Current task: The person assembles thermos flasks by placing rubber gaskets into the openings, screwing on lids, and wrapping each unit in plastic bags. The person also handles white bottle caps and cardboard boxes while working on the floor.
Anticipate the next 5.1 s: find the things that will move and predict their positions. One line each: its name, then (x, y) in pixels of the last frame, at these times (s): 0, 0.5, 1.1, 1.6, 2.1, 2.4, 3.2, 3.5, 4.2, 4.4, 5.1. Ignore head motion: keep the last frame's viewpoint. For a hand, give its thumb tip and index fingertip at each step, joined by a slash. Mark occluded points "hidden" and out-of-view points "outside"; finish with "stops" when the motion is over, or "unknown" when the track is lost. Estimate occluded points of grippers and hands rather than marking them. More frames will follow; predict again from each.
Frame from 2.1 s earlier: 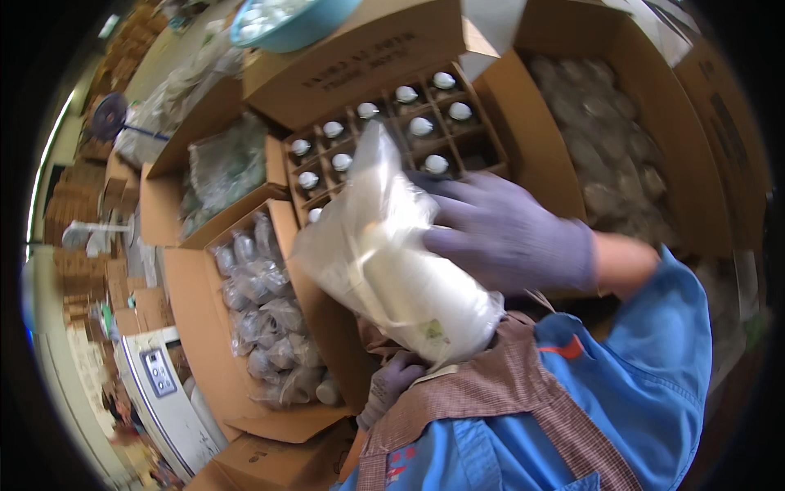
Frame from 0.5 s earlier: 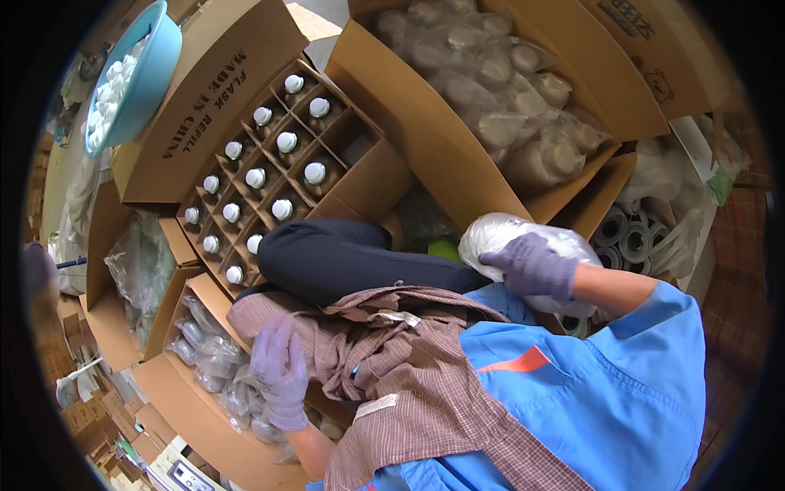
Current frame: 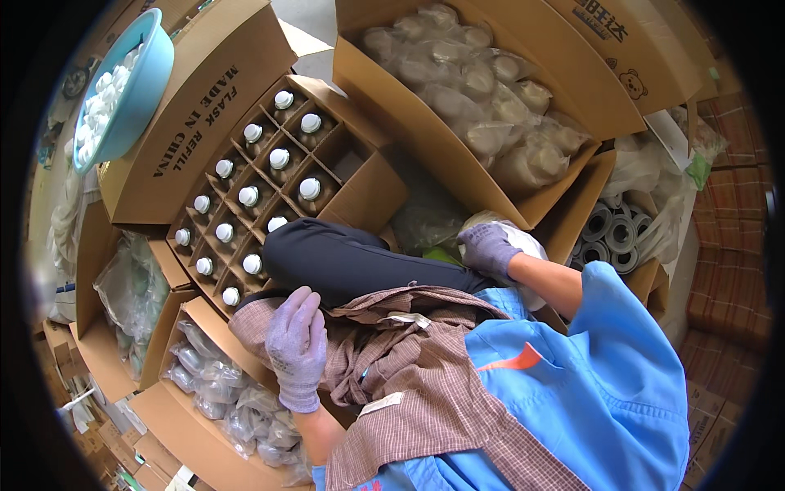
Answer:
cream thermos wrapped in plastic: (505, 255) (488, 251) (486, 263) (499, 229) hidden hidden hidden hidden hidden hidden hidden
light grey thermos body with handle: hidden hidden hidden hidden (331, 442) (350, 416) (339, 434) (341, 439) (347, 419) (346, 423) (284, 354)
light grey thermos cup lid: hidden hidden hidden hidden (334, 456) (334, 461) (334, 472) (338, 462) (348, 440) (347, 445) hidden
left hand: (315, 315)/(312, 300) (298, 336)/(296, 321) (395, 250)/(399, 227) (349, 266)/(344, 244) (315, 394)/(308, 393) (337, 415)/(335, 416) (328, 434)/(313, 430) (329, 430)/(314, 434) (339, 406)/(331, 406) (338, 412)/(330, 411) (260, 424)/(249, 408)
right hand: (468, 254)/(468, 246) (472, 267)/(470, 262) (457, 264)/(456, 258) (505, 169)/(509, 150) (481, 153)/(489, 140) (483, 145)/(493, 133) (325, 217)/(311, 202) (299, 283)/(278, 270) (323, 285)/(303, 273) (321, 298)/(301, 286) (324, 410)/(237, 365)

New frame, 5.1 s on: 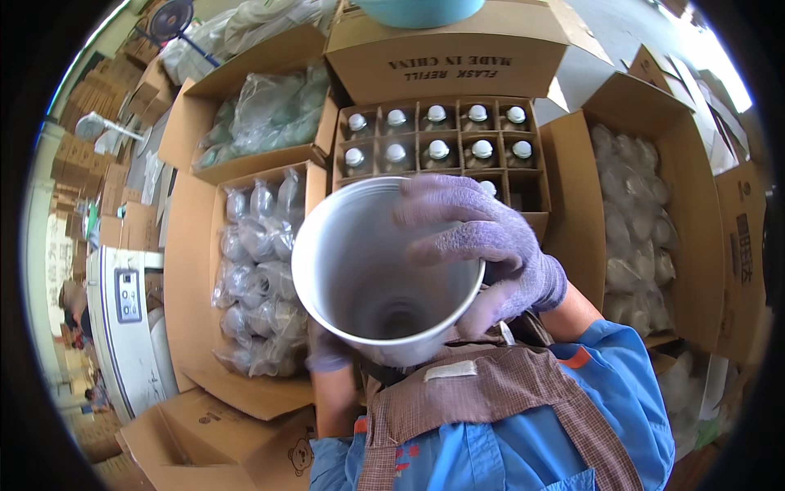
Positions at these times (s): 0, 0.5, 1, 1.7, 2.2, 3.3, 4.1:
light grey thermos body with handle: (388, 273) (433, 271) (444, 274) (459, 278) (513, 277) (552, 269) (554, 275)
silver glass flask liner: (487, 190) (483, 193) (482, 168) (443, 203) hidden (486, 281) hidden
light grey thermos cup lid: hidden hidden hidden hidden (440, 349) (471, 339) (471, 339)
left hand: (287, 299)/(288, 281) (375, 226)/(404, 216) (380, 160)/(396, 166) (392, 197)/(420, 164) (455, 329)/(431, 254) (478, 331)/(440, 258) (433, 263)/(438, 263)
right hand: (446, 330)/(420, 240) (473, 185)/(481, 165) (488, 177)/(477, 134) (453, 218)/(424, 173) (559, 267)/(541, 224) (568, 293)/(569, 260) (589, 276)/(593, 246)

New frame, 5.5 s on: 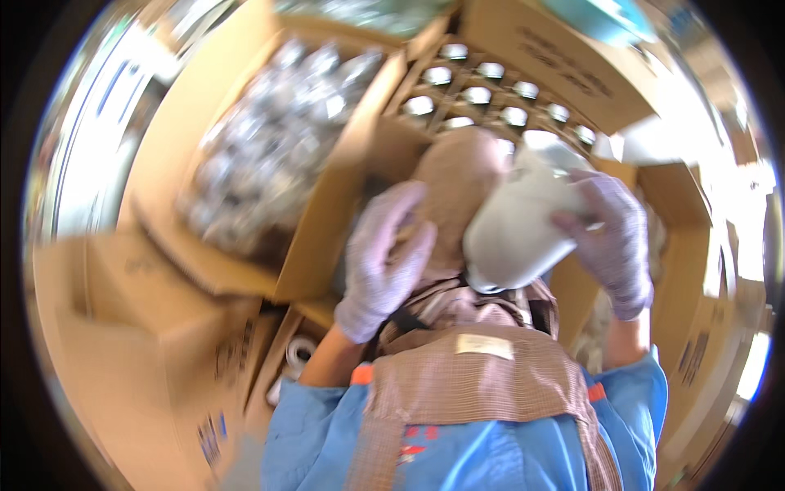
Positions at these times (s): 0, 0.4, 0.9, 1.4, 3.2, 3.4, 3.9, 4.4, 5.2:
light grey thermos body with handle: (524, 221) (576, 262) (526, 225) (553, 222) (578, 215) (558, 209) (569, 210) (578, 210) (576, 196)
light grey thermos cup lid: (485, 282) (493, 284) (450, 272) (480, 296) hidden hidden hidden hidden hidden
grey ring-shaped thermos base: hidden hidden hidden (589, 432) (592, 159) (605, 145) (572, 149) (579, 154) (579, 146)
left hand: (429, 228)/(423, 190) (523, 118)/(532, 122) (512, 119)/(518, 126) (511, 123)/(512, 122) (555, 181)/(557, 156) (499, 99)/(518, 115) (517, 111)/(520, 97) (512, 99)/(517, 92) (488, 82)/(487, 80)
right hand: (555, 222)/(574, 192) (586, 216)/(620, 195) (554, 408)/(558, 420) (591, 416)/(594, 424) (599, 207)/(571, 163) (560, 228)/(573, 162) (597, 188)/(574, 145) (600, 184)/(579, 138) (622, 207)/(593, 150)

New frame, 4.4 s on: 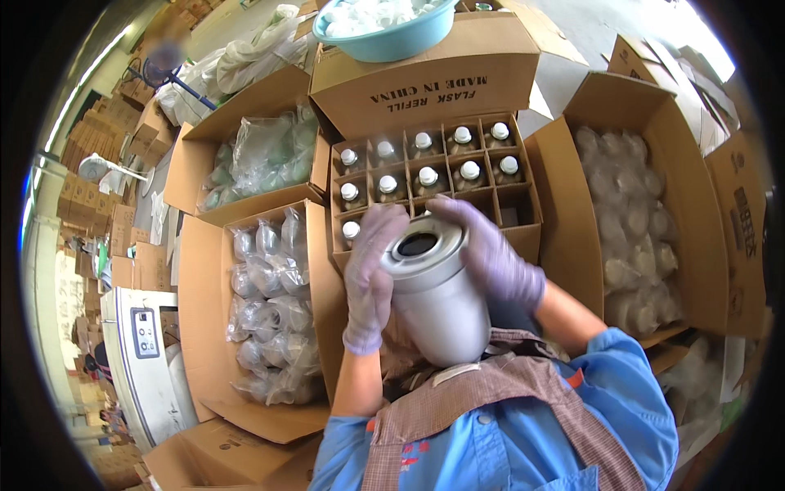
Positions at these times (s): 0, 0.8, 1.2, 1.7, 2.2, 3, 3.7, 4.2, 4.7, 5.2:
light grey thermos body with handle: (439, 307) (426, 300) (436, 297) (514, 333) (511, 343) (494, 334) (460, 328) (465, 318) (452, 309) (452, 309)
light grey thermos cup lid: hidden hidden hidden hidden hidden (397, 302) (416, 249) (429, 238) stops
grey ring-shaped thermos base: (421, 248) (409, 249) (414, 250) (557, 309) (573, 329) (560, 353) hidden hidden hidden hidden
clear plastic bag: (630, 312) (630, 312) (630, 312) (630, 312) (630, 312) (630, 312) (630, 312) (633, 316) (492, 176) (396, 162)
left hand: (353, 233)/(372, 198) (339, 222)/(348, 205) (366, 227)/(407, 196) (465, 325)/(464, 294) (441, 341)/(436, 321) (459, 307)/(457, 276) (424, 299)/(443, 267) (404, 234)/(411, 210) (394, 194)/(396, 172) (383, 164)/(386, 169)
right hand: (460, 256)/(434, 208) (482, 273)/(437, 225) (435, 272)/(414, 271) (553, 307)/(557, 291) (565, 329)/(563, 319) (556, 355)/(550, 339) (413, 221)/(404, 218) (636, 317)/(649, 314) (468, 125)/(467, 137) (424, 139)/(421, 128)

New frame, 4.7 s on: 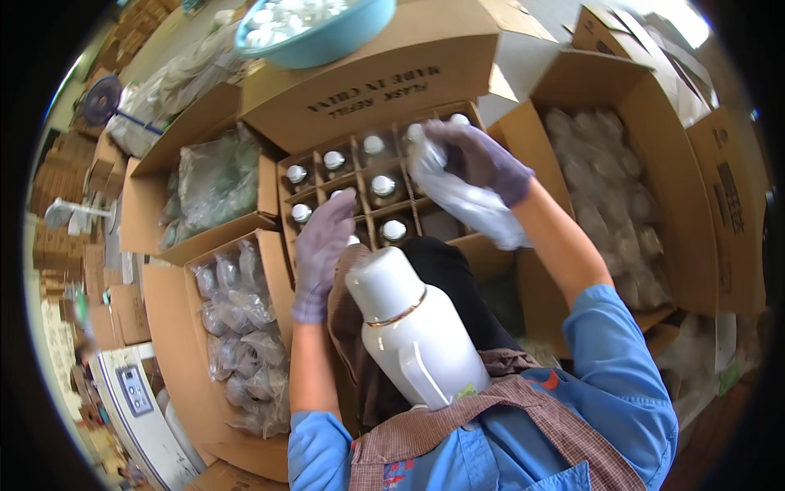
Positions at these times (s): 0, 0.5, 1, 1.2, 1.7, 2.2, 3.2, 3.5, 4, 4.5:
light grey thermos body with handle: (426, 351) (426, 351) (426, 351) (426, 351) (426, 351) (384, 367) (558, 310) (566, 298) (584, 325) (565, 313)
light grey thermos cup lid: (385, 284) (385, 284) (385, 284) (385, 284) (385, 284) (425, 325) (487, 387) (504, 365) (564, 339) (566, 329)
clear plastic bag: (466, 200) (355, 177) (375, 215) (400, 256) (441, 327) (377, 356) (553, 315) (557, 303) (578, 332) (565, 313)
cream thermos body with handle: hidden hidden hidden hidden hidden hidden hidden (597, 305) (641, 310) (597, 298)
beige thermos cup lid: hidden hidden hidden hidden hidden hidden hidden (617, 311) (673, 323) (620, 304)
left hand: (353, 227)/(355, 195) (342, 178)/(346, 182) (326, 268)/(319, 254) (358, 347)/(359, 342) (415, 426)/(432, 415) (340, 366)/(348, 363) (520, 306)/(524, 282) (536, 300)/(552, 276) (586, 302)/(599, 287) (599, 280)/(585, 272)
right hand: (436, 130)/(435, 145) (384, 150)/(381, 134) (426, 229)/(425, 235) (447, 295)/(452, 280) (509, 408)/(502, 402) (507, 361)/(499, 352) (620, 307)/(630, 293) (572, 315)/(570, 309) (625, 309)/(627, 289) (573, 297)/(567, 296)

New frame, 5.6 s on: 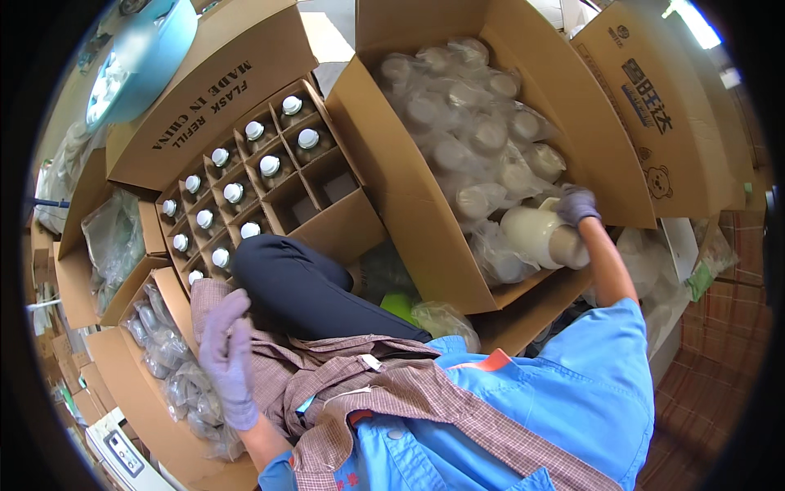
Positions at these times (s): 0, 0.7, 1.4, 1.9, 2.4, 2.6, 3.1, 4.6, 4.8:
cream thermos body with handle: (532, 234) (239, 334) (247, 328) (259, 324) (286, 322) (313, 311) (381, 289) (384, 266) (363, 269)
silver glass flask liner: (272, 169) (265, 182) (243, 213) (194, 230) (273, 258) hidden hidden hidden hidden
beige thermos cup lid: (568, 247) hidden hidden hidden hidden (267, 413) (279, 391) (270, 398) (270, 398)
left hand: (246, 324)/(241, 305) (226, 347)/(204, 341) (153, 296)/(167, 277) (149, 281)/(176, 233) (176, 319)/(195, 252) (238, 368)/(211, 283) (290, 398)/(260, 355) (260, 331)/(248, 325) (258, 331)/(248, 322)
right hand: (561, 204)/(565, 196) (241, 209)/(240, 205) (230, 224)/(201, 208) (135, 243)/(112, 194) (260, 308)/(215, 275) (318, 293)/(280, 245) (419, 272)/(408, 246) (431, 258)/(407, 232) (406, 261)/(397, 220)

